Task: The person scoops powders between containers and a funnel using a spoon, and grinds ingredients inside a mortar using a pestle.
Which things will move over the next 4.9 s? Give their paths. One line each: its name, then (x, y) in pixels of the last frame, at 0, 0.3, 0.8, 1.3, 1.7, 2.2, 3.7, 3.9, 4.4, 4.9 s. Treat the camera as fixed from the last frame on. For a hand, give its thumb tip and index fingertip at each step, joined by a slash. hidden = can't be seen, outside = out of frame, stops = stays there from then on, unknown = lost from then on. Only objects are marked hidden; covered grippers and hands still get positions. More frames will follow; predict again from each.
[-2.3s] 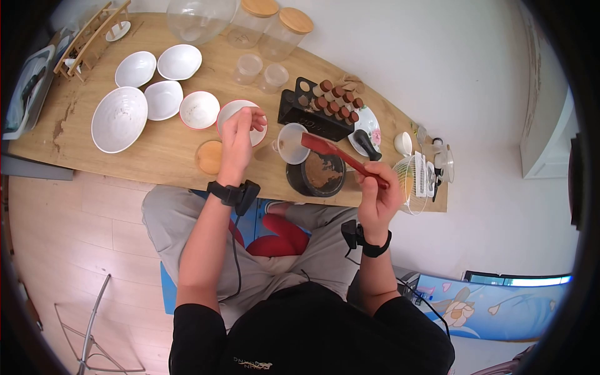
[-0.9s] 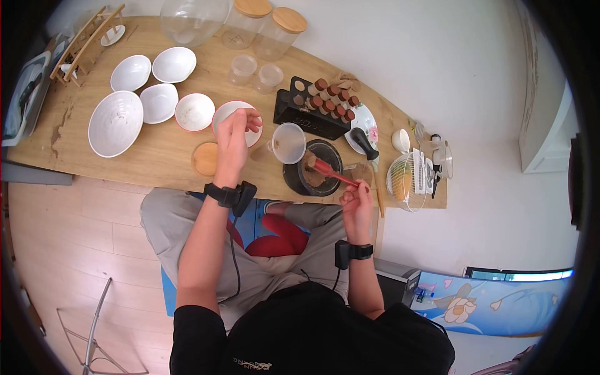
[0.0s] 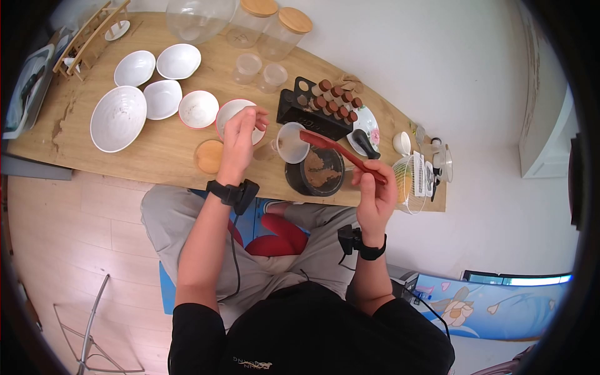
red long-handled spoon: (341, 151) (363, 156) (334, 167) (335, 172) (338, 172) (335, 177) (335, 153) (346, 150) (344, 171) (335, 176)
right hand: (366, 173)/(366, 163) (388, 171)/(386, 162) (354, 168)/(353, 166) (354, 169)/(352, 168) (357, 168)/(355, 168) (360, 180)/(354, 178) (366, 164)/(361, 156) (374, 170)/(372, 159) (361, 173)/(360, 169) (358, 182)/(352, 179)

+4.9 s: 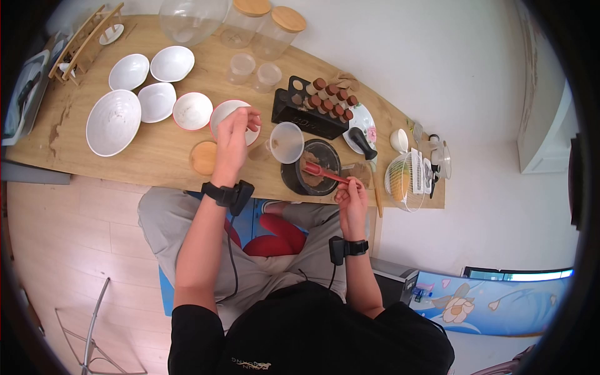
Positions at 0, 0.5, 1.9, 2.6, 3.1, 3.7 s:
red long-handled spoon: (331, 175) (340, 174) (350, 168) (328, 174) (344, 168) (346, 148)
right hand: (354, 181)/(349, 178) (367, 183)/(361, 180) (374, 173)/(371, 168) (355, 180)/(348, 176) (374, 177)/(366, 173) (378, 168)/(375, 158)

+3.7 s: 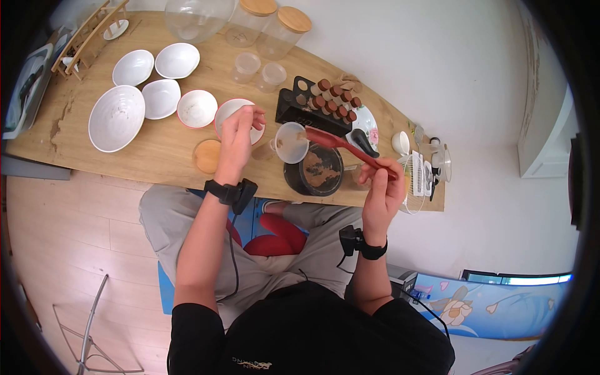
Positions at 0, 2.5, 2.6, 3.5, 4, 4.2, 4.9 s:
red long-handled spoon: (351, 149) (355, 154) (364, 159) (335, 181) (345, 175) (355, 163) (346, 153)
right hand: (382, 169)/(379, 159) (378, 182)/(379, 172) (391, 181)/(391, 172) (359, 183)/(352, 181) (375, 182)/(367, 178) (387, 174)/(379, 168) (370, 177)/(371, 166)

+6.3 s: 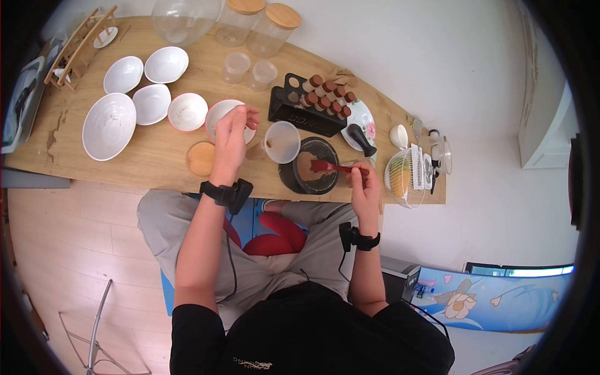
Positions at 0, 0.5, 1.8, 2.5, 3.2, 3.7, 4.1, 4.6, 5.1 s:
red long-handled spoon: (337, 168) (328, 175) (342, 148) (322, 172) (327, 176) (332, 175) (341, 160) (349, 159) (346, 182)
right hand: (355, 169)/(353, 165) (353, 181)/(346, 177) (364, 174)/(366, 162) (330, 182)/(332, 176) (354, 181)/(347, 178) (359, 182)/(351, 179) (375, 170)/(367, 163) (378, 170)/(376, 162) (368, 165)/(365, 168)

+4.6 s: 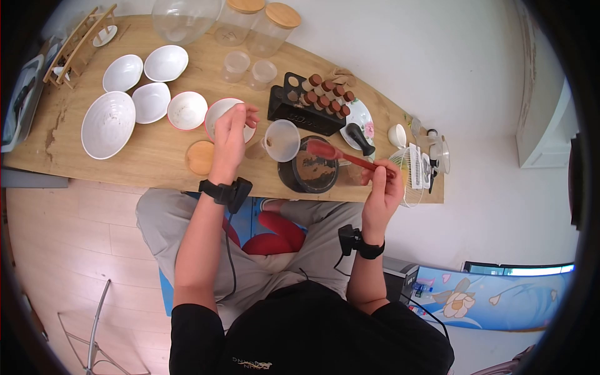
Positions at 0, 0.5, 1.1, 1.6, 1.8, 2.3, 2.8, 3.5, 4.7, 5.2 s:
red long-handled spoon: (349, 157) (345, 180) (327, 175) (347, 160) (342, 152) (354, 150) (340, 167) (328, 174) (344, 147) (344, 160)
right hand: (378, 168)/(375, 161) (367, 163)/(364, 167) (353, 179)/(346, 177) (380, 169)/(371, 164) (380, 164)/(373, 158) (379, 168)/(379, 159) (354, 169)/(354, 168) (355, 177)/(348, 175) (369, 172)/(369, 161) (361, 168)/(360, 165)

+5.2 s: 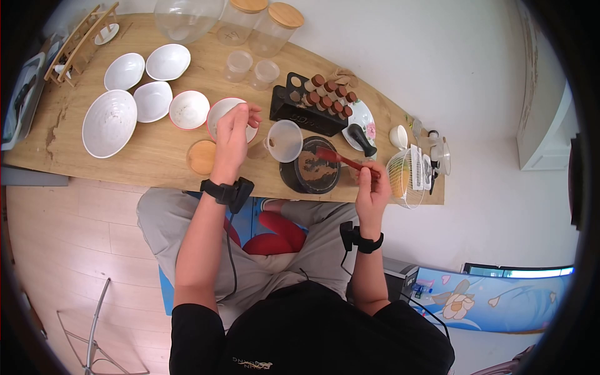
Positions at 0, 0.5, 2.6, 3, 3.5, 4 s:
red long-handled spoon: (346, 161) (332, 165) (351, 153) (349, 170) (327, 175) (343, 166)
right hand: (363, 169)/(363, 166) (345, 167)/(346, 164) (377, 177)/(377, 167) (366, 165)/(365, 165) (355, 178)/(348, 176) (375, 172)/(367, 169)

